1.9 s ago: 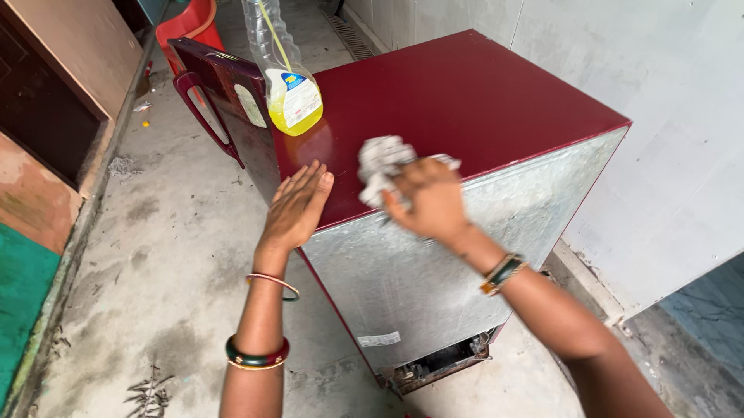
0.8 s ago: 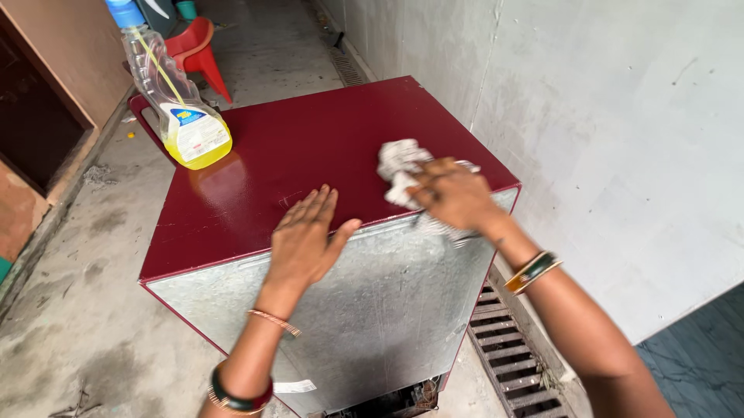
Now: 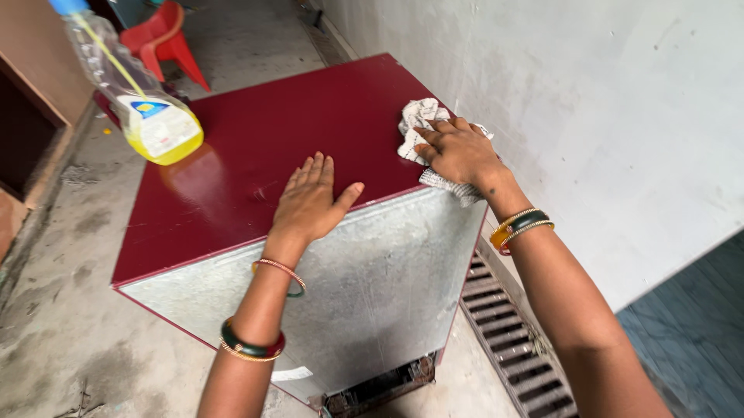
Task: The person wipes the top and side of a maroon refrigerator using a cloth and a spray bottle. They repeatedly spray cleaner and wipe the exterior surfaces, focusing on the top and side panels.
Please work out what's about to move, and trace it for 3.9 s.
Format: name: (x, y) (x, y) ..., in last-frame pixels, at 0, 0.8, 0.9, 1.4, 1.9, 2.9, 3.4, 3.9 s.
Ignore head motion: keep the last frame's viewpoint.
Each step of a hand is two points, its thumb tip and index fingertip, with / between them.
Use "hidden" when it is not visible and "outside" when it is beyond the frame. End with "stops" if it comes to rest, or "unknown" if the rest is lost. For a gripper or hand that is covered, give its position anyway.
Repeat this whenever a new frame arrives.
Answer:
white checked cloth: (428, 137) (405, 140) (401, 125) (270, 178) (393, 178) (235, 232) (412, 180) (302, 201)
left hand: (358, 184)/(325, 160) (306, 253)/(273, 221) (311, 250)/(278, 219) (296, 245)/(280, 218) (163, 293)/(169, 275) (134, 301)/(154, 291) (195, 342)/(199, 319) (191, 300)/(192, 283)
right hand: (419, 149)/(417, 128) (397, 150)/(398, 132) (385, 139)/(388, 120) (282, 213)/(268, 191) (382, 195)/(399, 188) (228, 266)/(242, 254) (402, 187)/(420, 195) (290, 240)/(300, 224)

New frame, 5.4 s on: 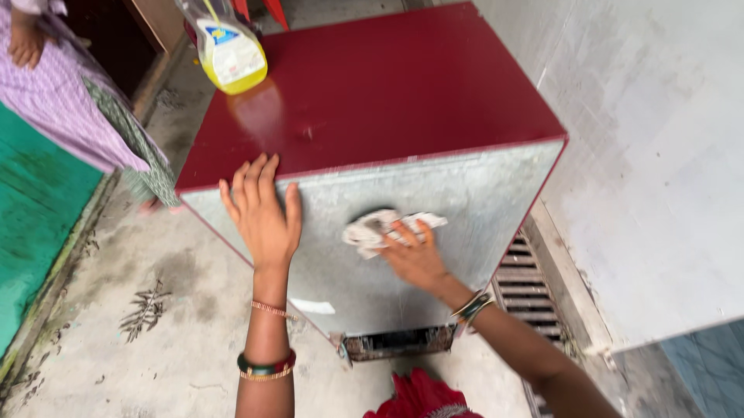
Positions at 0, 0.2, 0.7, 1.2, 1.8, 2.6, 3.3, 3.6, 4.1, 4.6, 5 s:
white checked cloth: (381, 230) (434, 226) (444, 173) (407, 279) (527, 179) (487, 225) (465, 255) (449, 275) (456, 200) (392, 291) (499, 218)
left hand: (294, 185)/(274, 157) (298, 187)/(268, 161) (311, 191)/(281, 166) (319, 196)/(288, 170) (291, 192)/(268, 169) (270, 191)/(254, 170) (273, 186)/(252, 162) (278, 189)/(260, 165) (272, 192)/(251, 169) (279, 190)/(261, 166) (275, 190)/(254, 168)
right hand: (390, 255)/(377, 247) (439, 249)/(418, 240) (445, 197)/(419, 171) (397, 300)/(375, 290) (531, 202)/(514, 182) (485, 235)/(476, 231) (434, 272)/(427, 270) (445, 288)/(430, 293) (461, 201)/(452, 195) (401, 307)/(387, 304) (509, 219)/(512, 203)

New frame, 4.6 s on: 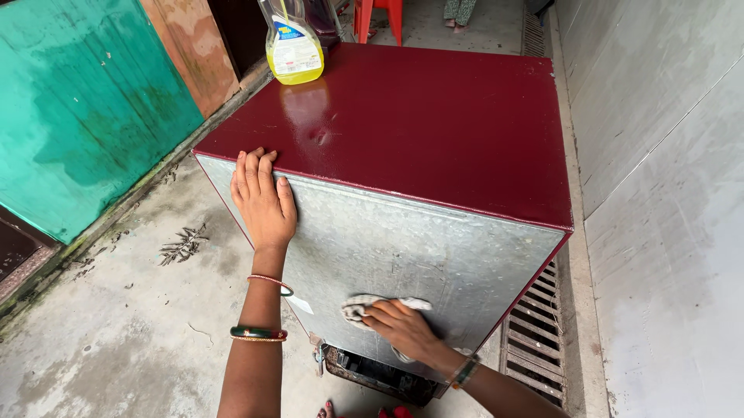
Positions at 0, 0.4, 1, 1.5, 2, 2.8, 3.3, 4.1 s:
white checked cloth: (374, 308) (491, 274) (352, 268) (477, 282) (348, 224) (537, 243) (380, 199) (511, 186)
left hand: (282, 178)/(274, 153) (278, 177)/(268, 153) (279, 185)/(268, 161) (274, 185)/(264, 160) (272, 184)/(269, 158) (280, 179)/(268, 153) (263, 190)/(253, 159) (228, 184)/(222, 159)
right hand: (377, 326)/(365, 318) (502, 279)/(508, 264) (363, 289)/(341, 273) (488, 285)/(479, 271) (361, 242)/(341, 224) (540, 249)/(558, 233) (366, 209)/(382, 175) (491, 154)/(516, 135)

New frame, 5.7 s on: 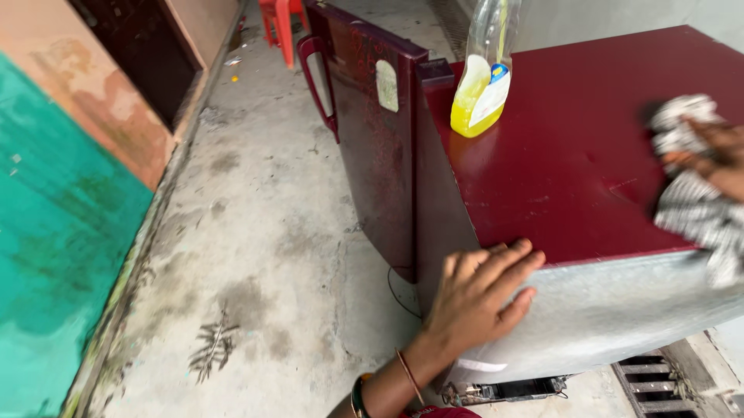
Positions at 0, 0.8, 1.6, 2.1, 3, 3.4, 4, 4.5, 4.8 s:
white checked cloth: (700, 174) (478, 255) (485, 352) (464, 336) (277, 378) (272, 389) (371, 361) (445, 346) (456, 362)
spray bottle of yellow cleaner: (484, 72) (484, 72) (468, 84) (370, 132) (260, 328) (251, 356) (297, 339) (360, 320) (370, 320)
left hand: (532, 290)/(538, 254) (437, 142)/(437, 122) (476, 57)/outside (370, 135)/(340, 79) (252, 323)/(253, 281) (239, 346)/(259, 306) (298, 329)/(310, 296) (365, 315)/(380, 297) (371, 310)/(390, 299)
right hand: (659, 167)/(679, 124) (462, 280)/(474, 232) (465, 333)/(498, 357) (447, 331)/(469, 331) (291, 346)/(272, 347) (268, 368)/(268, 364) (375, 347)/(389, 345) (450, 329)/(485, 352) (466, 347)/(473, 356)

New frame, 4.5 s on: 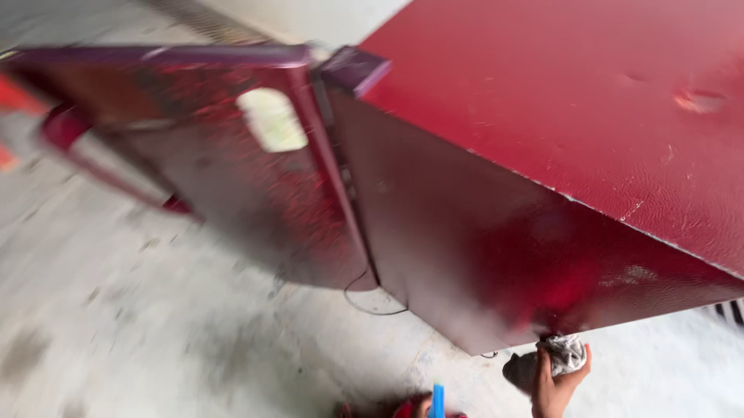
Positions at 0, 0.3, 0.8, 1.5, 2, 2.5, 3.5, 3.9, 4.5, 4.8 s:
white checked cloth: (552, 360) (558, 360) (551, 368) (548, 357) (550, 356) (431, 310) (438, 294) (451, 321) (412, 275) (424, 307)
spray bottle of yellow cleaner: (437, 403) (440, 382) (430, 355) (423, 352) (418, 338) (378, 322) (364, 311) (360, 311) (343, 301) (340, 300)
left hand: (460, 405)/(445, 365) (452, 389)/(447, 353) (439, 366)/(442, 333) (419, 354)/(443, 329) (413, 333)/(433, 309) (370, 322)/(388, 288) (362, 306)/(381, 280) (365, 298)/(383, 288) (343, 292)/(357, 268) (343, 290)/(354, 267)
right hand: (543, 341)/(591, 335) (555, 338)/(560, 339) (542, 351)/(534, 347) (537, 354)/(547, 345) (534, 365)/(569, 369) (429, 321)/(419, 307) (434, 296)/(423, 280) (452, 332)/(440, 318) (398, 278)/(393, 266) (427, 318)/(414, 303)

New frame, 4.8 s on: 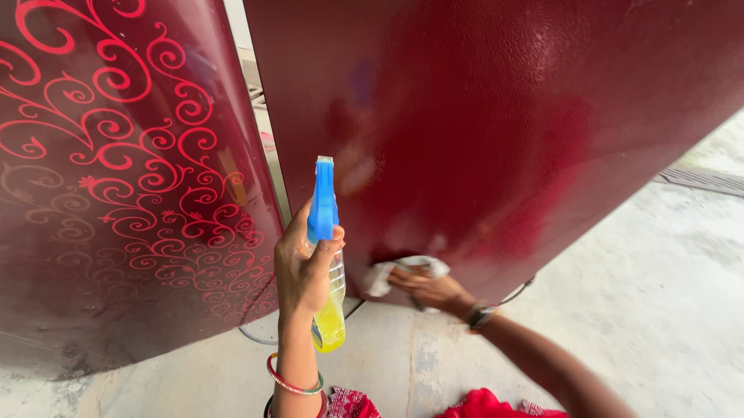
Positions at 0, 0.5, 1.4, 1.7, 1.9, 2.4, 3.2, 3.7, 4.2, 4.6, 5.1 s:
white checked cloth: (405, 273) (469, 150) (453, 271) (443, 263) (366, 279) (419, 300) (388, 243) (443, 291) (548, 214) (492, 296) (445, 297)
spray bottle of yellow cleaner: (328, 265) (315, 274) (308, 301) (322, 357) (324, 366) (324, 364) (332, 366) (345, 362) stops
left hand: (338, 227)/(326, 194) (326, 239)/(311, 208) (316, 280)/(305, 244) (331, 346)/(315, 316) (340, 365)/(315, 328) (344, 367)/(310, 332) (382, 385)/(351, 365) (469, 360)/(472, 332) (518, 234)/(540, 218) (470, 307)/(489, 299) (419, 327)/(416, 306)
right hand: (414, 286)/(388, 276) (452, 165)/(447, 145) (444, 289)/(439, 274) (441, 285)/(425, 267) (379, 285)/(356, 278) (427, 307)/(407, 299) (400, 260)/(381, 245) (452, 303)/(432, 293) (545, 228)/(553, 218) (508, 309)/(490, 300) (449, 310)/(430, 296)

